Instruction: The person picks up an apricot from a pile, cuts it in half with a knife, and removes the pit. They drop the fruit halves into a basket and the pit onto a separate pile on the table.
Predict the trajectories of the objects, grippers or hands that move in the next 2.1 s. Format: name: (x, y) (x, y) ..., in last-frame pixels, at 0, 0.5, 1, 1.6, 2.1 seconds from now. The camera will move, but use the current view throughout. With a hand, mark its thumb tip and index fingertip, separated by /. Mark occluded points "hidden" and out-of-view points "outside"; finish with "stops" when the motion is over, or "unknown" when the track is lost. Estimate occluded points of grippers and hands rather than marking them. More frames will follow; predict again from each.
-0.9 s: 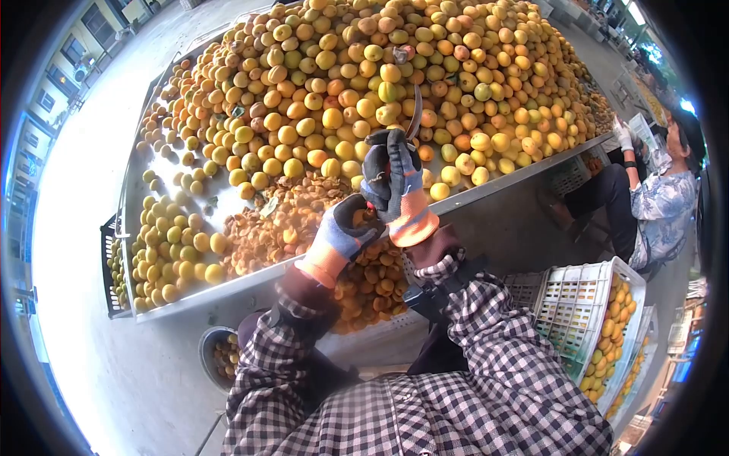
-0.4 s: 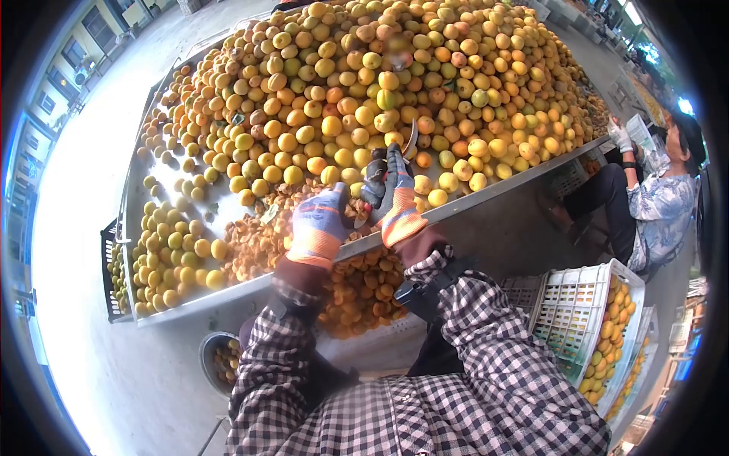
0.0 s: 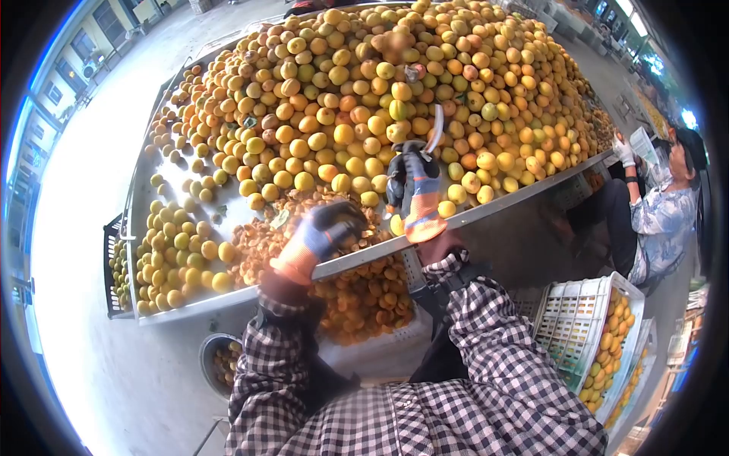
curved knife: (435, 132) (313, 171) (356, 149) (347, 201) (347, 204)
whole yellow apricot: hidden hidden (331, 187) (331, 197) (335, 202)
left hand: (356, 229)/(360, 221) (348, 233)/(354, 222) (345, 210)/(320, 175) (339, 211)/(331, 181) (344, 215)/(334, 186)
right hand: (406, 145)/(397, 152) (326, 184)/(342, 171) (343, 175)/(346, 187) (365, 223)/(362, 202) (356, 233)/(354, 210)

